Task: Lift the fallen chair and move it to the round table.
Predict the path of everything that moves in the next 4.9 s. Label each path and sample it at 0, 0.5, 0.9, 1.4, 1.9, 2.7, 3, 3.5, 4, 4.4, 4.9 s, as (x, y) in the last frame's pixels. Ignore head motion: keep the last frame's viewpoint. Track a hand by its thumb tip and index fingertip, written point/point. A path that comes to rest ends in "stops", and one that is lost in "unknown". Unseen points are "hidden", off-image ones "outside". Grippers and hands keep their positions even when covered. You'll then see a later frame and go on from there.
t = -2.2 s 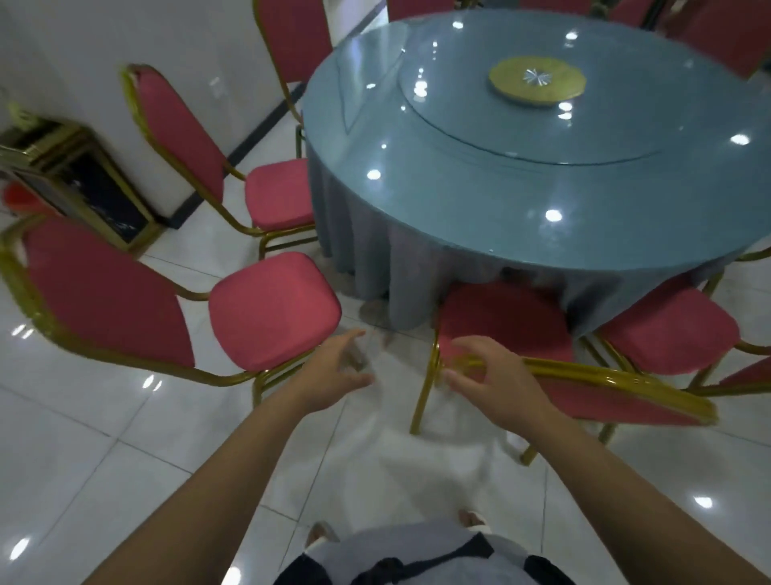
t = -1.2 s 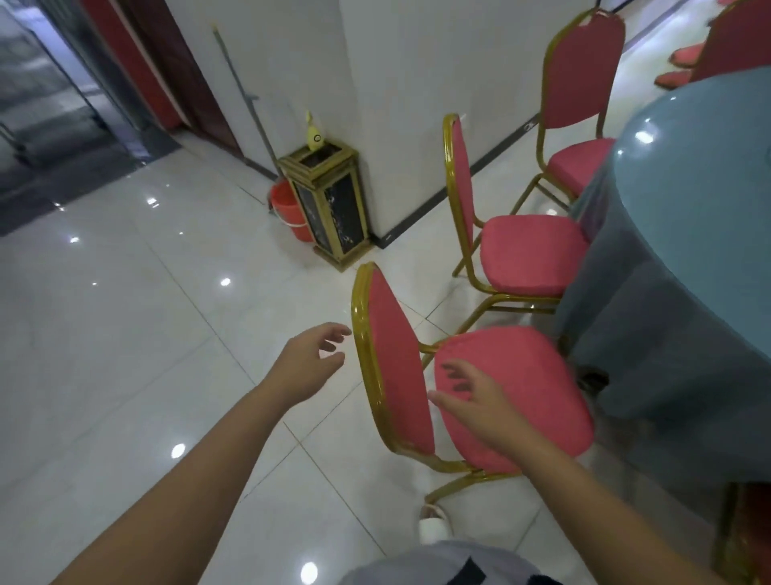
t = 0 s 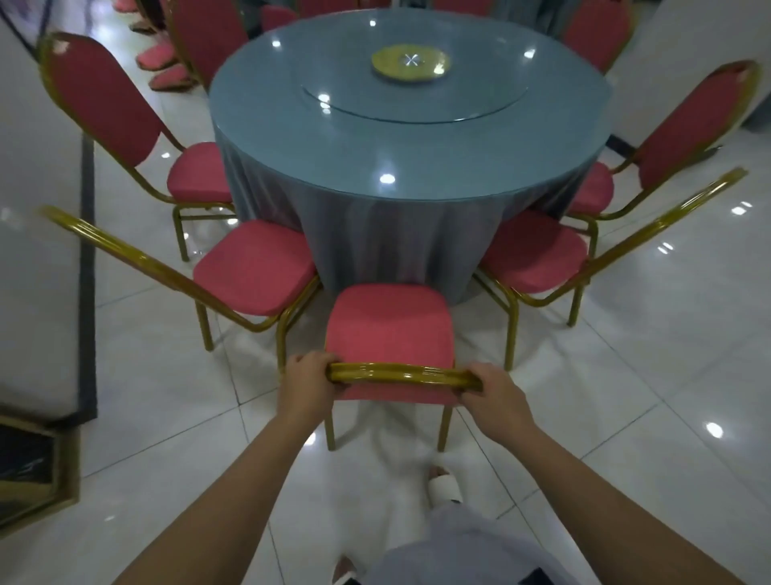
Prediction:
red banquet chair with gold frame: (392, 350) (405, 300) (411, 291) (404, 294) (417, 307) stops
red banquet chair with gold frame: (223, 271) (223, 271) (223, 271) (223, 271) (223, 271) (223, 266) (232, 271) (241, 271) (260, 248) (241, 262) (249, 248)
left hand: (343, 379)/(348, 377) (383, 299)/(386, 294) (397, 281)/(397, 273) (387, 298)/(364, 256) (214, 331)/(193, 294) (59, 240)/(45, 194) (66, 233)/(78, 213) (73, 216)/(74, 216) (99, 175)/(101, 173) (77, 181)/(94, 174) (49, 112)/(68, 108)
right hand: (460, 395)/(454, 389) (483, 300)/(483, 297) (489, 279)/(491, 277) (465, 273)/(471, 253) (272, 321)/(274, 295) (98, 265)/(119, 243) (89, 248)/(107, 232) (95, 234)/(121, 239) (118, 197)/(133, 204) (69, 195)/(100, 186) (39, 87)/(63, 95)

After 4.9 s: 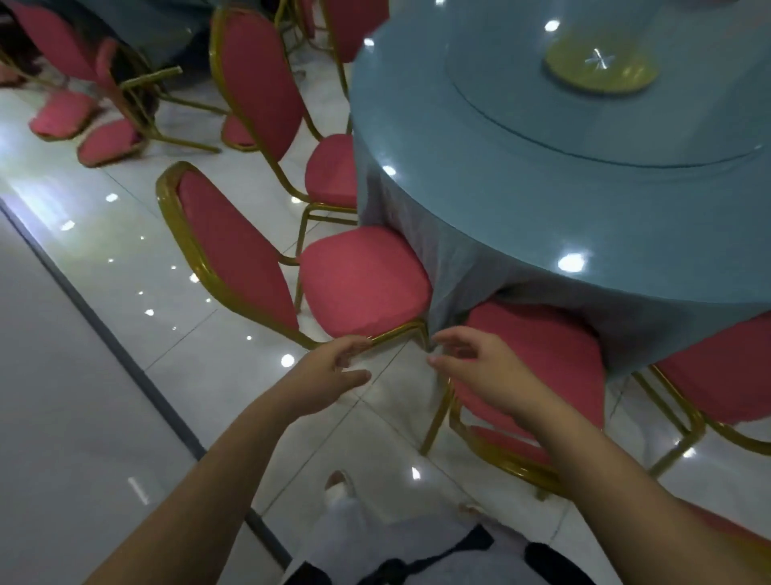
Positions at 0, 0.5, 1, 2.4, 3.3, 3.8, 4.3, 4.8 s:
red banquet chair with gold frame: (313, 275) (313, 275) (307, 262) (294, 232) (165, 108) hidden hidden hidden
left hand: (371, 369)/(372, 339) (167, 248)/(174, 233) (156, 194)/(163, 140) (217, 205)/(226, 205) (54, 115)/(58, 108) (30, 99)/(31, 92) (2, 54)/outside outside
right hand: (426, 356)/(427, 339) (249, 281)/(262, 263) (137, 188)/(178, 168) (230, 264)/(243, 260) (80, 103)/(95, 104) (69, 83)/(79, 82) (43, 43)/(54, 43) (23, 4)/(33, 3)

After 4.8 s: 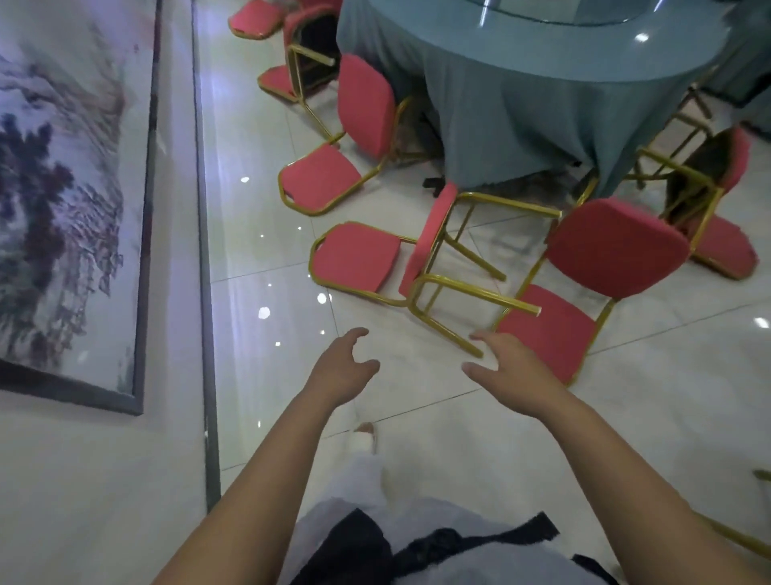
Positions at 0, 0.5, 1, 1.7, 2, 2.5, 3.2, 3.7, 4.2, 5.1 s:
red banquet chair with gold frame: (410, 259) (410, 259) (410, 259) (413, 261) (415, 265) (406, 255) (372, 180) (404, 196) (438, 213) (438, 213)
left hand: (375, 359)/(368, 326) (408, 275)/(410, 254) (400, 249)/(395, 243) (400, 258)/(387, 276) (408, 255)/(422, 271) (400, 247)/(406, 266) (380, 177)/(368, 195) (417, 207)/(397, 215) (446, 170)/(425, 173) (509, 204)/(510, 206)
right hand: (463, 362)/(470, 333) (474, 267)/(475, 255) (480, 216)/(474, 212) (424, 203)/(434, 195) (432, 209)/(446, 212) (424, 192)/(434, 191) (421, 134)/(432, 124) (469, 198)/(484, 188) (500, 180)/(510, 177) (589, 220)/(601, 227)

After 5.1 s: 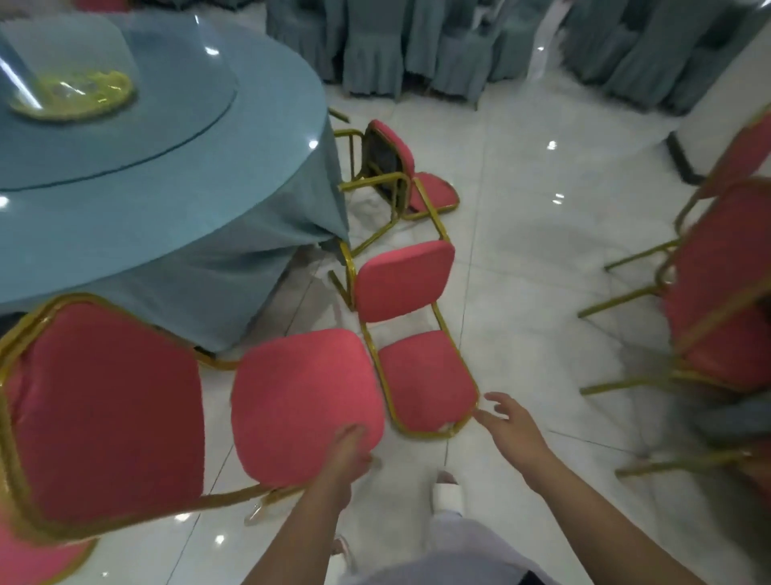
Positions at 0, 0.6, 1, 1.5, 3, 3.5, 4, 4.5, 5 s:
red banquet chair with gold frame: (410, 326) (410, 326) (410, 326) (410, 326) (410, 326) (410, 326) (401, 309) (409, 312) (458, 347)
left hand: (365, 432)/(363, 425) (515, 355)/(509, 349) (538, 299)/(529, 297) (545, 217)/(527, 215) (529, 221)/(527, 239) (506, 206)/(508, 219) (448, 261)/(445, 259) (455, 269)/(449, 271) (501, 271)/(494, 276)
right hand: (473, 411)/(480, 395) (604, 351)/(604, 338) (609, 284)/(603, 273) (597, 198)/(589, 191) (481, 171)/(465, 179) (443, 192)/(421, 199) (415, 259)/(399, 260) (426, 267)/(416, 274) (466, 263)/(460, 272)

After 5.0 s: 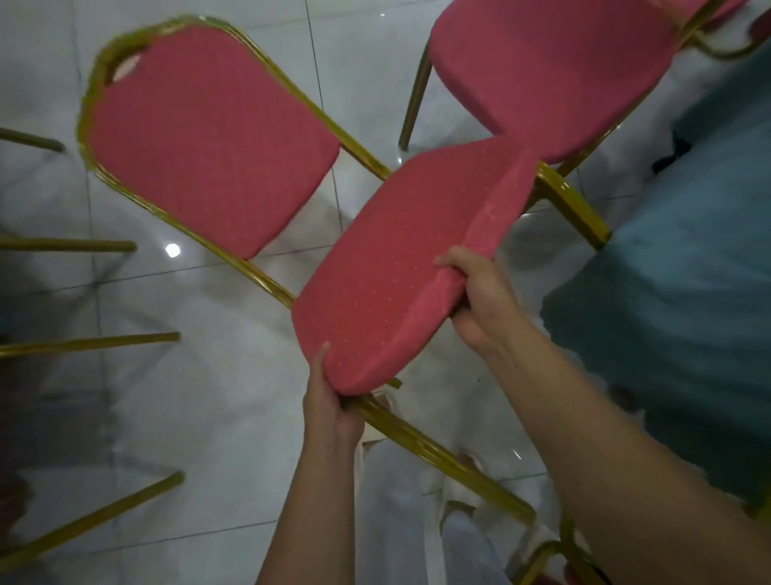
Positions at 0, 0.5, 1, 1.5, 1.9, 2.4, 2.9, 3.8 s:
red banquet chair with gold frame: (367, 247) (413, 262) (533, 315) stops
left hand: (339, 340)/(348, 341) (493, 406)/(465, 403) outside/(719, 564) outside outside outside outside outside
right hand: (432, 264)/(435, 245) (602, 356)/(613, 325) outside outside outside outside outside outside

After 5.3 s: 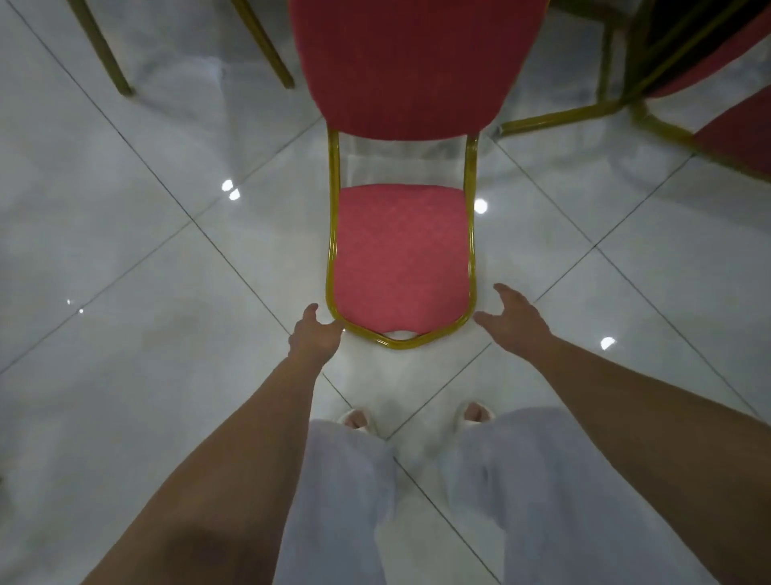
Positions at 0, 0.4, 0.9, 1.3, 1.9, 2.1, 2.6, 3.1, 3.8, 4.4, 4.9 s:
red banquet chair with gold frame: (404, 157) (402, 177) (402, 172) (407, 174) outside outside outside stops
left hand: (344, 317)/(315, 305) (343, 290)/(322, 299) (339, 283)/(340, 292) (306, 311)/(301, 331) outside unknown
right hand: (470, 312)/(496, 283) (456, 281)/(471, 287) (447, 279)/(459, 287) (475, 310)/(482, 324) outside unknown

